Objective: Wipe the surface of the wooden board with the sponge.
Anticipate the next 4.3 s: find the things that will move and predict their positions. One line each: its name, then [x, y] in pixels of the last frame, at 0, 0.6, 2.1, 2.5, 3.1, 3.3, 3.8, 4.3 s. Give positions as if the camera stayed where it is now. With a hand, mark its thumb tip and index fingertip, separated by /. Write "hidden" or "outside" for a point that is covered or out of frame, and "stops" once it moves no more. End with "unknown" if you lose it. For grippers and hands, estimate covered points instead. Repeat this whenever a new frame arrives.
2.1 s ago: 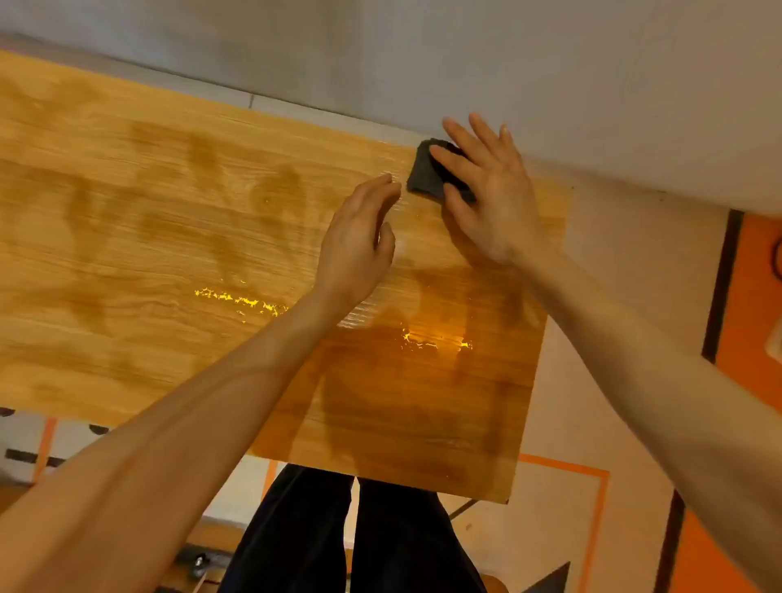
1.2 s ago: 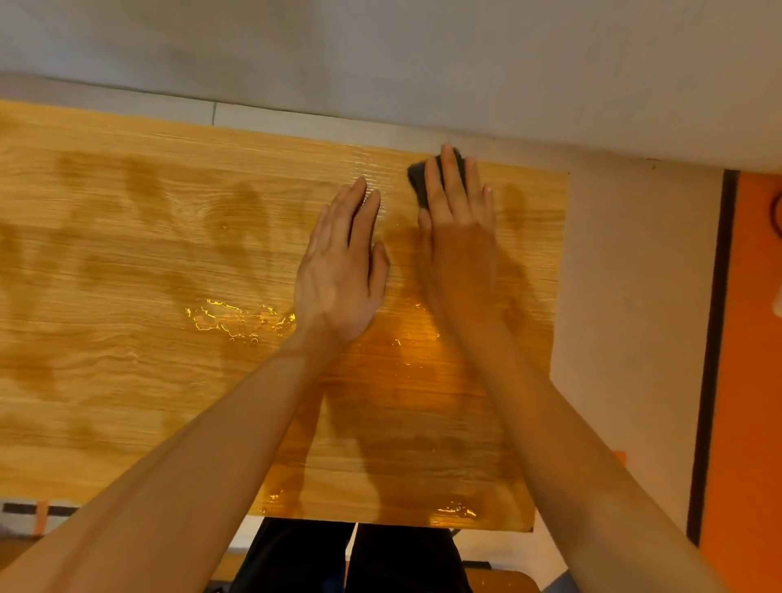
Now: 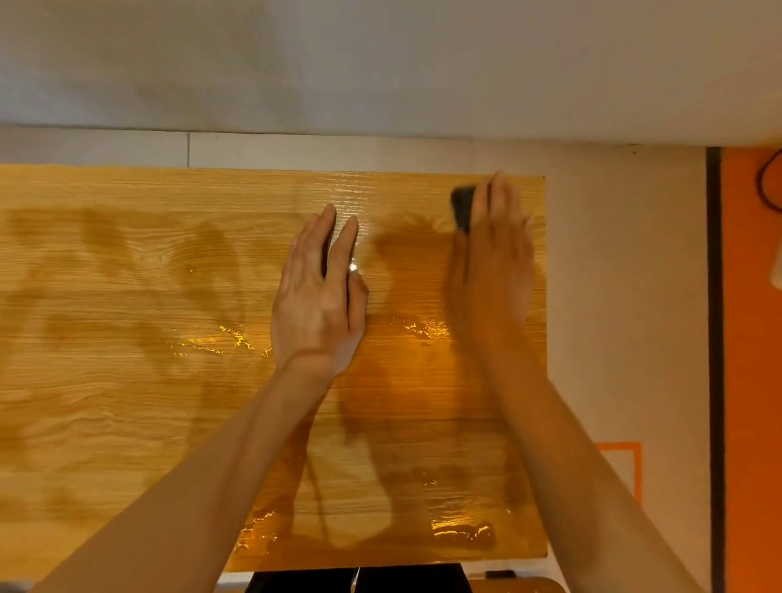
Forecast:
dark gray sponge: [483, 216] [408, 246] [445, 284] [405, 403] [411, 362] [433, 366] [478, 384] [521, 423]
left hand: [347, 264]/[340, 216] [348, 264]/[339, 217] [352, 273]/[341, 222] [320, 408]/[312, 354] [324, 410]/[312, 356] stops
right hand: [467, 236]/[490, 187] [396, 275]/[405, 217] [438, 298]/[450, 250] [404, 420]/[390, 381] [412, 386]/[392, 343] [420, 377]/[426, 332] [467, 400]/[476, 359] [511, 435]/[525, 395]

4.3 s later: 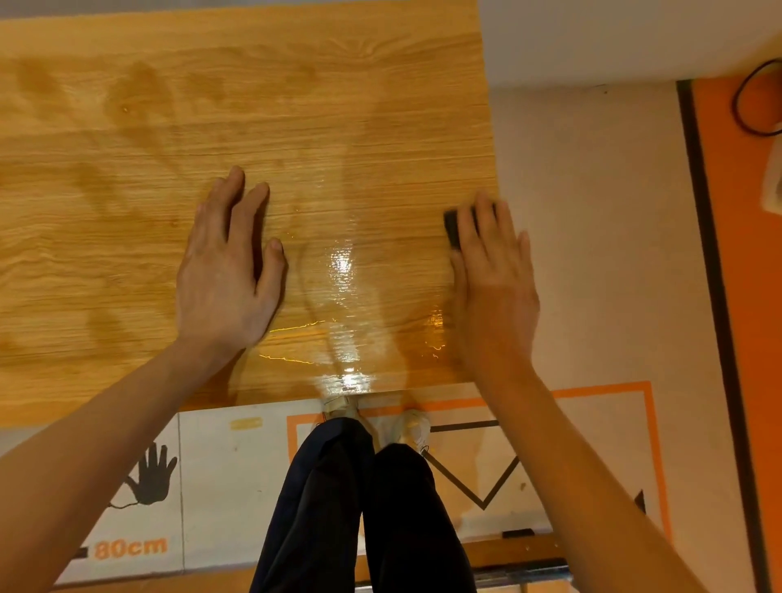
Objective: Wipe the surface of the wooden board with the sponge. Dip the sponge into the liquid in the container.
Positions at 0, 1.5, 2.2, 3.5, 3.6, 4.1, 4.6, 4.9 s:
dark gray sponge: [477, 236] [362, 337] [440, 361] [454, 375] [500, 367] [530, 332] [519, 306] [508, 219]
left hand: [270, 237]/[253, 187] [277, 261]/[259, 203] [276, 303]/[265, 247] [273, 303]/[266, 245] [276, 305]/[268, 246] [390, 263]/[374, 201] [444, 200]/[427, 147] [440, 201]/[429, 149]
right hand: [470, 255]/[474, 199] [360, 363]/[353, 314] [408, 370]/[451, 344] [428, 375]/[496, 391] [474, 370]/[528, 385] [513, 328]/[530, 295] [508, 313]/[523, 264] [492, 241]/[520, 193]

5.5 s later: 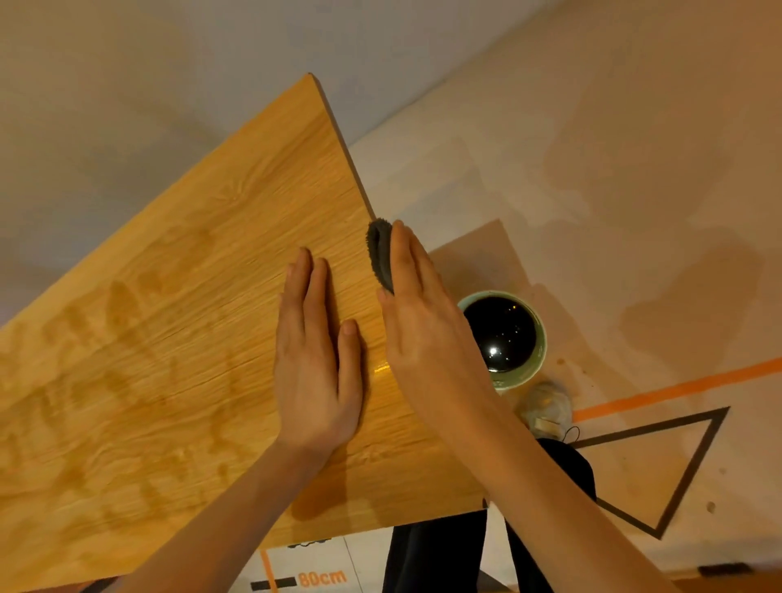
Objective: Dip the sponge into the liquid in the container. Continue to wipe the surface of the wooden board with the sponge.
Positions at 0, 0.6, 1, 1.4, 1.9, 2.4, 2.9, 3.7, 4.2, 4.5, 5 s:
dark gray sponge: [385, 256] [352, 171] [361, 169] [268, 45] [182, 169] [188, 165] [170, 179] [177, 173] [162, 208] [193, 309] [160, 313]
left hand: [345, 317]/[319, 264] [349, 318]/[319, 261] [219, 259]/[202, 219] [200, 261]/[183, 221] [195, 253]/[179, 214] [195, 260]/[170, 218] [111, 340]/[90, 312] stops
right hand: [376, 300]/[396, 218] [351, 198]/[363, 131] [346, 177]/[360, 131] [275, 61]/[266, 13] [153, 167]/[171, 163] [162, 167]/[186, 169] [146, 175]/[170, 185] [173, 194]/[173, 158] [152, 228]/[147, 191] [208, 336]/[166, 301] [167, 338]/[142, 300]

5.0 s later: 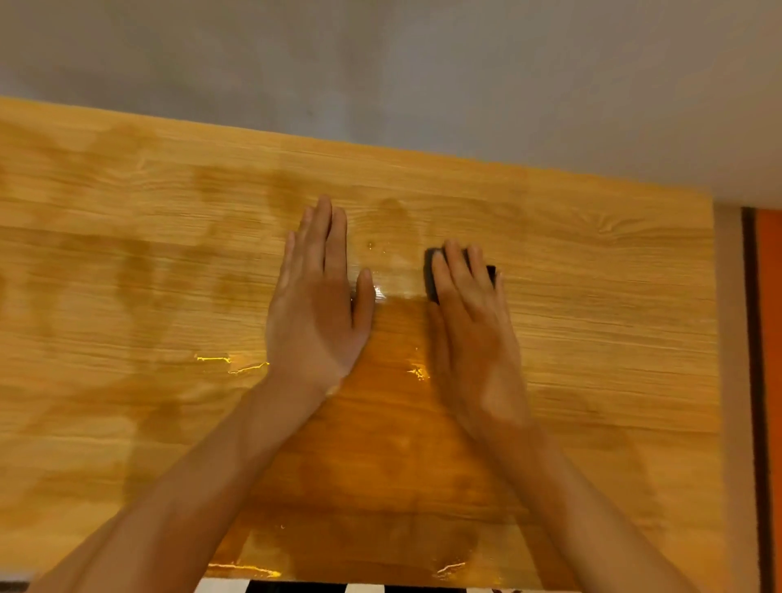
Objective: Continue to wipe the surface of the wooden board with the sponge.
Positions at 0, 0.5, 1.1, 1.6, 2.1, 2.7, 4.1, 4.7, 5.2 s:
dark gray sponge: [461, 278] [425, 258] [381, 270] [361, 266] [398, 291] [383, 330] [526, 435] [466, 456] [389, 490]
left hand: [362, 262]/[329, 206] [306, 289]/[285, 228] [291, 313]/[276, 250] [290, 310]/[270, 246] [288, 308]/[267, 248] [285, 308]/[266, 249] [301, 410]/[285, 344] [306, 415]/[288, 347] [303, 407]/[290, 345]
right hand: [438, 302]/[443, 249] [400, 276]/[407, 226] [358, 289]/[360, 240] [334, 285]/[339, 235] [376, 310]/[391, 259] [358, 348]/[374, 292] [505, 454]/[505, 405] [457, 479]/[457, 434] [381, 524]/[360, 481]

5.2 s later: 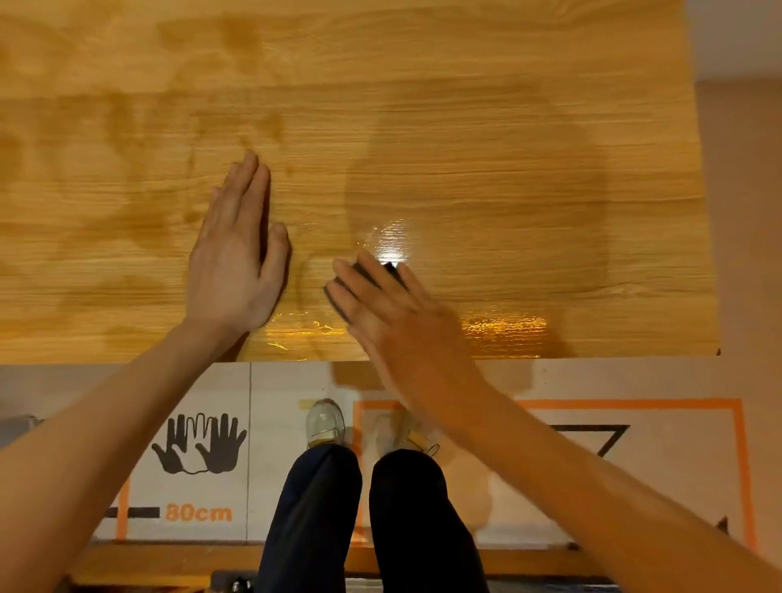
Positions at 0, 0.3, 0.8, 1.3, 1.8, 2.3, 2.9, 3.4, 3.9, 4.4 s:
dark gray sponge: [365, 292] [419, 127] [365, 108] [332, 108] [392, 183] [448, 268] [470, 284] [423, 316] [484, 334] [380, 334]
left hand: [275, 216]/[255, 161] [274, 218]/[254, 162] [268, 223]/[254, 171] [212, 261]/[199, 209] [207, 259]/[197, 206] stops
right hand: [364, 328]/[335, 279] [395, 134]/[399, 92] [341, 114]/[344, 73] [313, 116]/[314, 78] [369, 188]/[382, 149] [425, 271]/[448, 230] [451, 292]/[466, 248] [423, 310]/[413, 260] [467, 359]/[482, 304] [375, 358]/[380, 302]

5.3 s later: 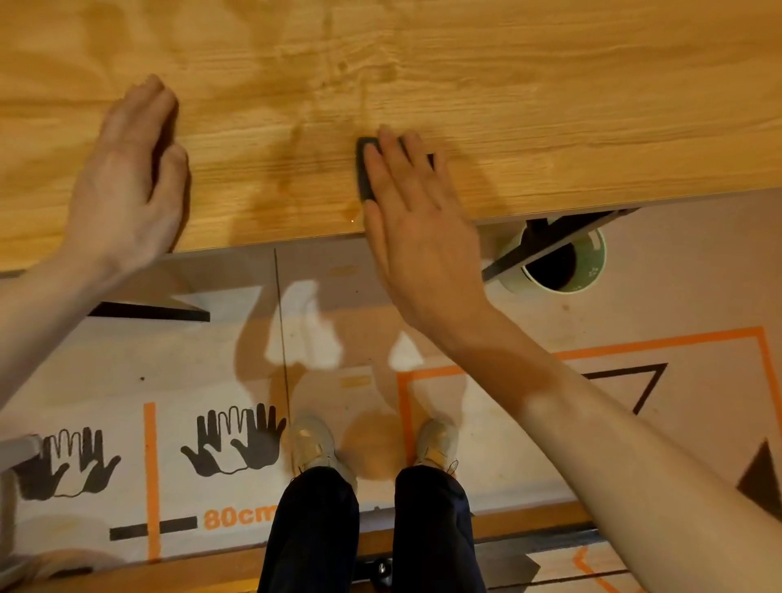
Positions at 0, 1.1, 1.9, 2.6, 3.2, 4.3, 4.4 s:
dark gray sponge: [395, 171] [411, 203] [388, 77] [270, 171] [229, 139] [237, 63] [233, 71]
left hand: [175, 142]/[164, 88] [168, 139]/[161, 91] [99, 94]/[69, 37] [96, 95]/[69, 39] [94, 93]/[69, 34] [102, 101]/[81, 43] [100, 97]/[80, 41]
right hand: [374, 199]/[379, 152] [398, 232]/[407, 171] [357, 89]/[383, 36] [254, 195]/[251, 149] [209, 148]/[214, 111] [235, 87]/[224, 33] [243, 105]/[213, 42]

